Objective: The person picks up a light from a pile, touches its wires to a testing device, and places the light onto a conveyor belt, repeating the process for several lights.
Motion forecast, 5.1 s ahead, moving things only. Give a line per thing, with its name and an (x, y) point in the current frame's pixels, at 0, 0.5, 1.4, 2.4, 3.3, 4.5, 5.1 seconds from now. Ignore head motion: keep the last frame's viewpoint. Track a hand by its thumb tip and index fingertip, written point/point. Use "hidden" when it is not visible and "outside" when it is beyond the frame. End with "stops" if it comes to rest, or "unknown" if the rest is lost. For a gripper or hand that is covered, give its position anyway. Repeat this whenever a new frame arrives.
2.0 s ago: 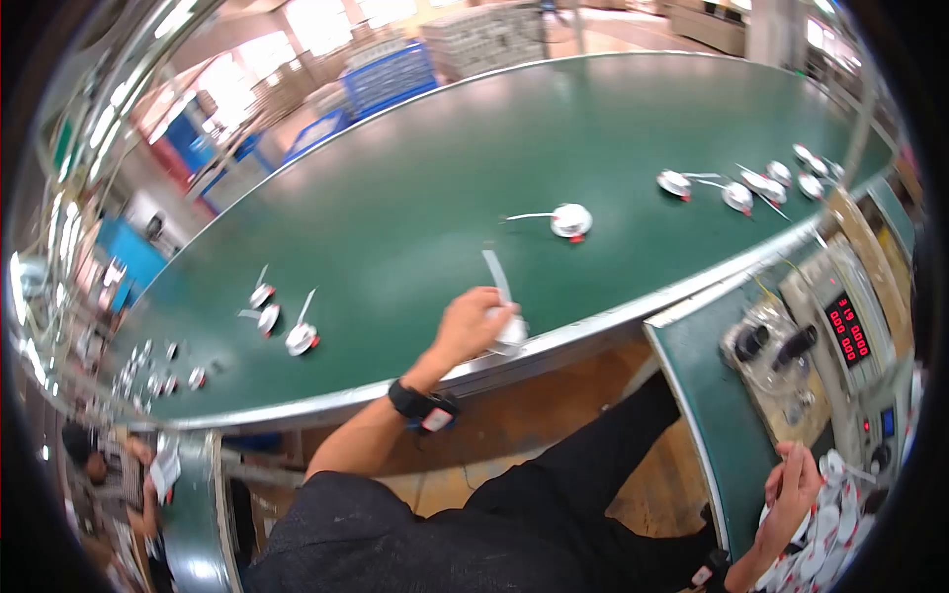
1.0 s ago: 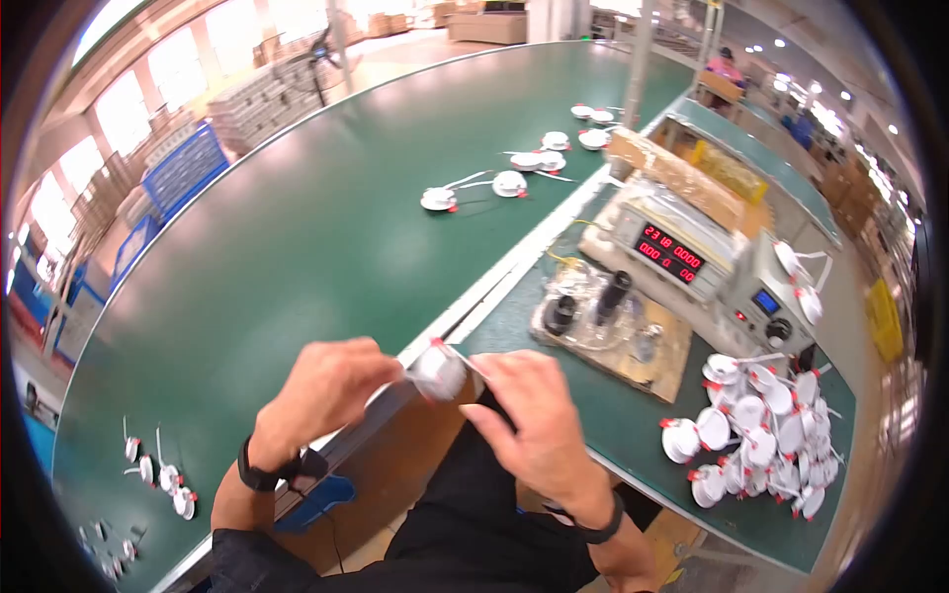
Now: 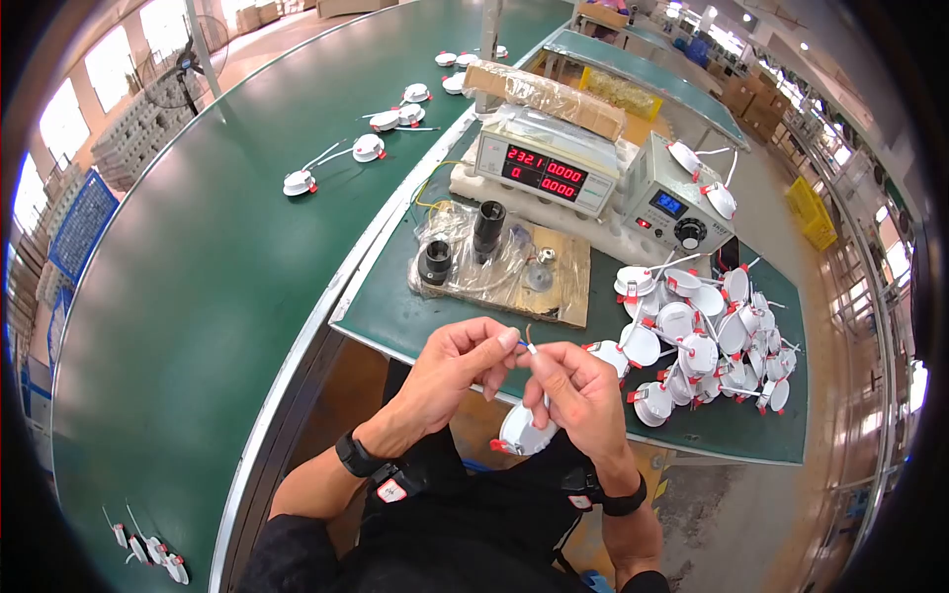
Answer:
white round downlight with red clips: (525, 430) (545, 427) (549, 374) (556, 344) stops
left hand: (509, 332)/(517, 348) (519, 347)/(527, 326) (562, 382)/(570, 356) (571, 339)/(579, 325) stops
right hand: (543, 355)/(522, 366) (534, 366)/(524, 375) (554, 290)/(546, 310) (553, 277)/(552, 298) stops

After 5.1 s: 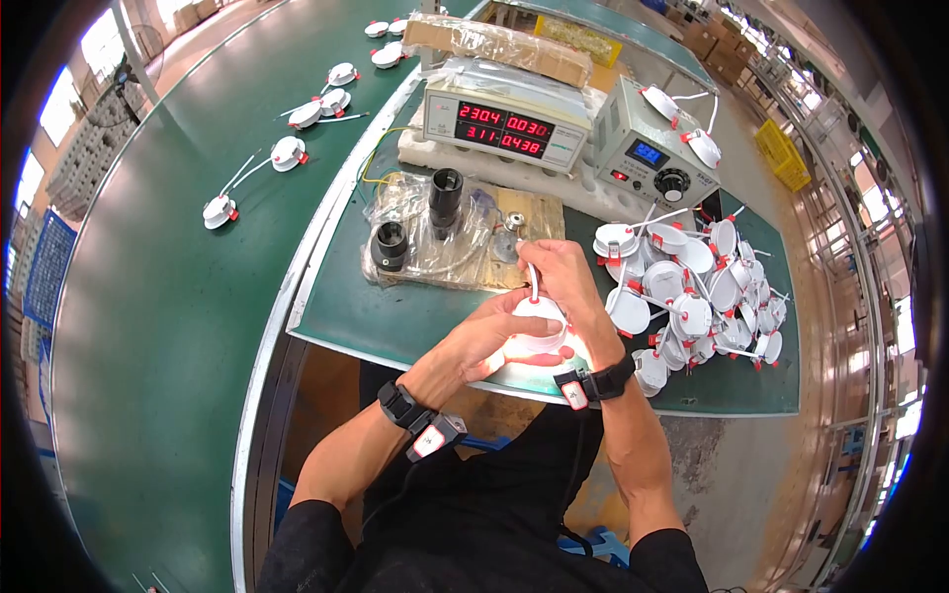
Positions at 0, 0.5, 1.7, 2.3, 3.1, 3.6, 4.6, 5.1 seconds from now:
white round downlight with red clips: (537, 325) (539, 323) (538, 327) (203, 490) (187, 560) stops
white round downlight with red clips: (218, 212) (218, 212) (218, 212) (218, 212) (205, 256) (465, 442) (544, 468) (528, 393)
left hand: (556, 326)/(563, 305) (555, 320)/(562, 305) (556, 319)/(563, 311) (172, 487)/(173, 500) (217, 259)/(197, 238) (465, 447)/(430, 397) (506, 368)/(524, 379) (539, 413)/(551, 373)
right hand: (524, 250)/(523, 271) (524, 250)/(525, 271) (522, 247)/(524, 270) (491, 302)/(487, 331) (439, 343)/(441, 368) (458, 353)/(441, 351) (532, 406)/(515, 409) (550, 305)/(527, 316)

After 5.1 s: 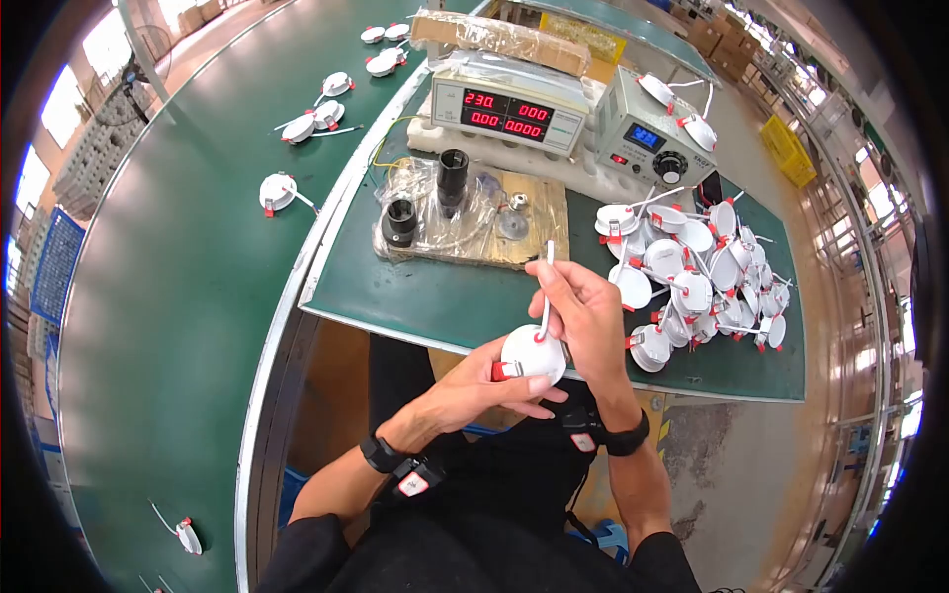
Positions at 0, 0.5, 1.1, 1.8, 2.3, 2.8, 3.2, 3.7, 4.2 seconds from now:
white round downlight with red clips: (532, 356) (542, 305) (544, 296) (542, 296) (544, 296) (544, 298) (537, 301) (197, 484) (178, 536)
white round downlight with red clips: (277, 191) (277, 191) (277, 191) (277, 191) (277, 191) (277, 191) (277, 191) (277, 191) (255, 216)
left hand: (542, 373)/(554, 339) (555, 306)/(557, 279) (559, 290)/(562, 273) (560, 293)/(562, 279) (566, 289)/(565, 278) (561, 293)/(564, 278) (549, 278)/(554, 280) (185, 482)/(164, 484) (260, 249)/(261, 212)
right hand: (551, 267)/(530, 279) (528, 222)/(529, 252) (522, 223)/(529, 252) (521, 223)/(528, 252) (521, 223)/(528, 253) (522, 224)/(528, 252) (527, 223)/(524, 251) (478, 266)/(471, 292) (491, 280)/(485, 302)

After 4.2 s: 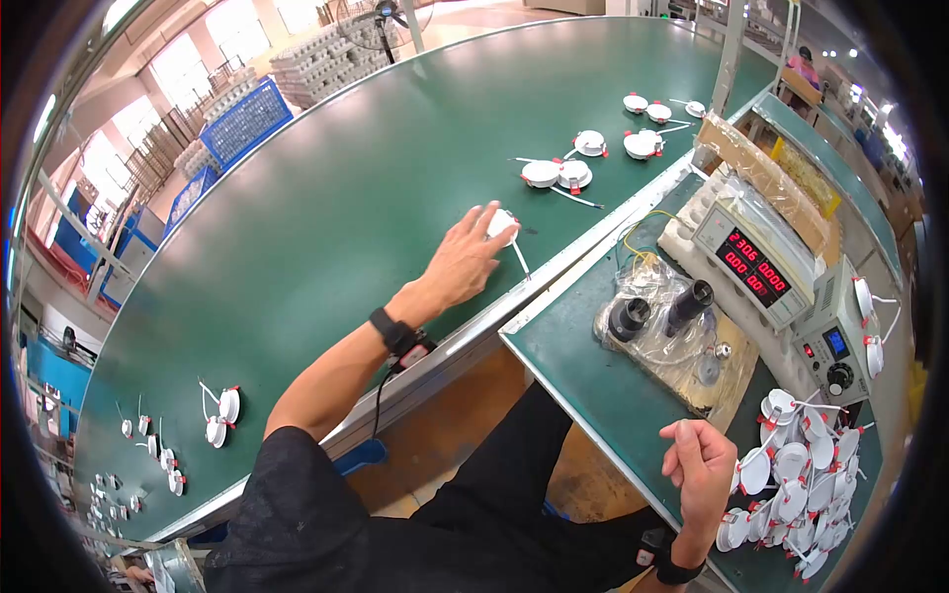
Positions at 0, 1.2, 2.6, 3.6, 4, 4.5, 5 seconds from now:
white round downlight with red clips: (501, 227) (467, 475) (669, 477) (703, 449) (705, 451) (708, 453) (713, 454)
left hand: (493, 259)/(512, 229) (389, 395)/(402, 395) (670, 500)/(688, 464) (717, 443)/(722, 440) (715, 458)/(721, 448) (719, 456)/(723, 448) (721, 447)/(725, 446)
right hand: (684, 423)/(666, 435) (479, 401)/(488, 403) (725, 406)/(705, 415) (721, 376)/(708, 394) stops

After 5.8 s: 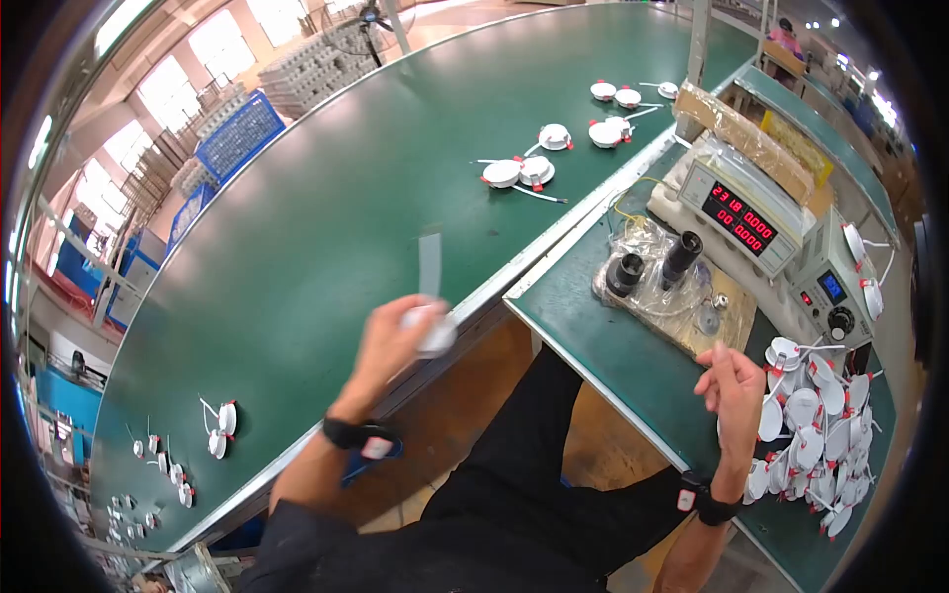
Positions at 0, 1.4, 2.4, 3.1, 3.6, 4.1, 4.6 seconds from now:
white round downlight with red clips: (430, 331) (300, 390) (300, 390) (300, 390) hidden hidden hidden
white round downlight with red clips: (501, 173) (599, 424) (653, 478) (657, 454) (691, 413) (708, 399) (702, 401)
left hand: (439, 307)/(443, 315) (607, 405)/(621, 395) (691, 362)/(696, 360) (694, 406)/(704, 398) (706, 415)/(716, 391) (729, 388)/(733, 371) (724, 394)/(735, 383)
right hand: (719, 344)/(699, 362) (643, 347)/(636, 324) (690, 411)/(673, 417) (726, 390)/(705, 382) (721, 331)/(708, 350) (719, 322)/(713, 342) (720, 325)/(713, 342)

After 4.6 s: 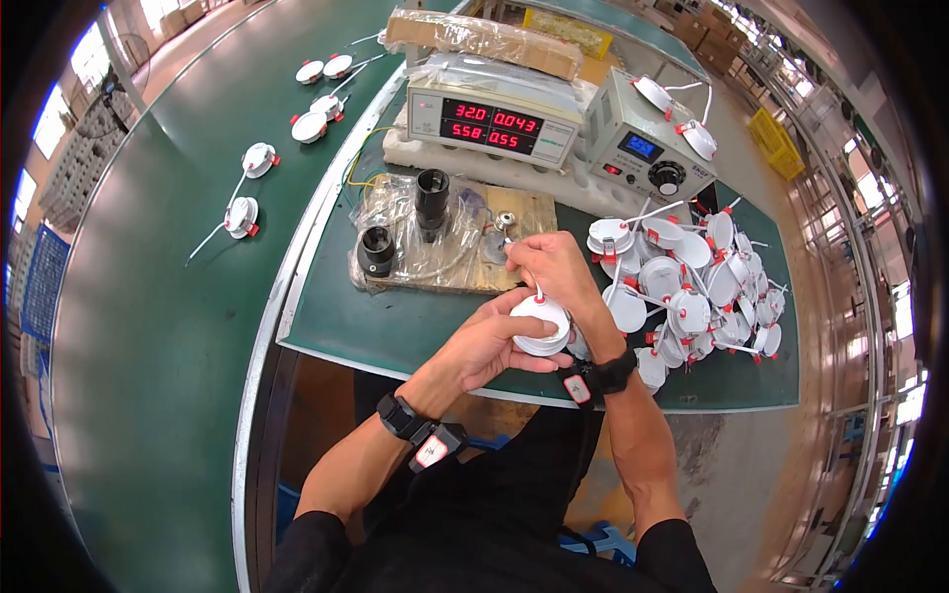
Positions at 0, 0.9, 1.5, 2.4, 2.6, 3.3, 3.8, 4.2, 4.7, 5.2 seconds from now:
white round downlight with red clips: (540, 326) (538, 335) (539, 332) (455, 373) (185, 487) hidden hidden (197, 590) stops
white round downlight with red clips: (242, 216) (242, 216) (242, 216) (242, 216) (242, 216) (242, 216) (259, 340) (490, 477) (516, 462) (529, 459)
left hand: (551, 328)/(562, 304) (561, 329)/(564, 305) (556, 331)/(561, 308) (482, 328)/(496, 320) (209, 426)/(217, 419) (186, 322)/(170, 288) (203, 385)/(199, 384) (359, 381)/(385, 371) (445, 390)/(475, 409) (472, 411)/(505, 370)
right hand: (513, 250)/(515, 270) (516, 253)/(518, 273) (516, 253)/(516, 273) (513, 243)/(506, 273) (492, 283)/(486, 310) (461, 344)/(452, 356) (364, 393)/(358, 353) (454, 430)/(436, 413) (497, 425)/(481, 426) (501, 399)/(490, 409)

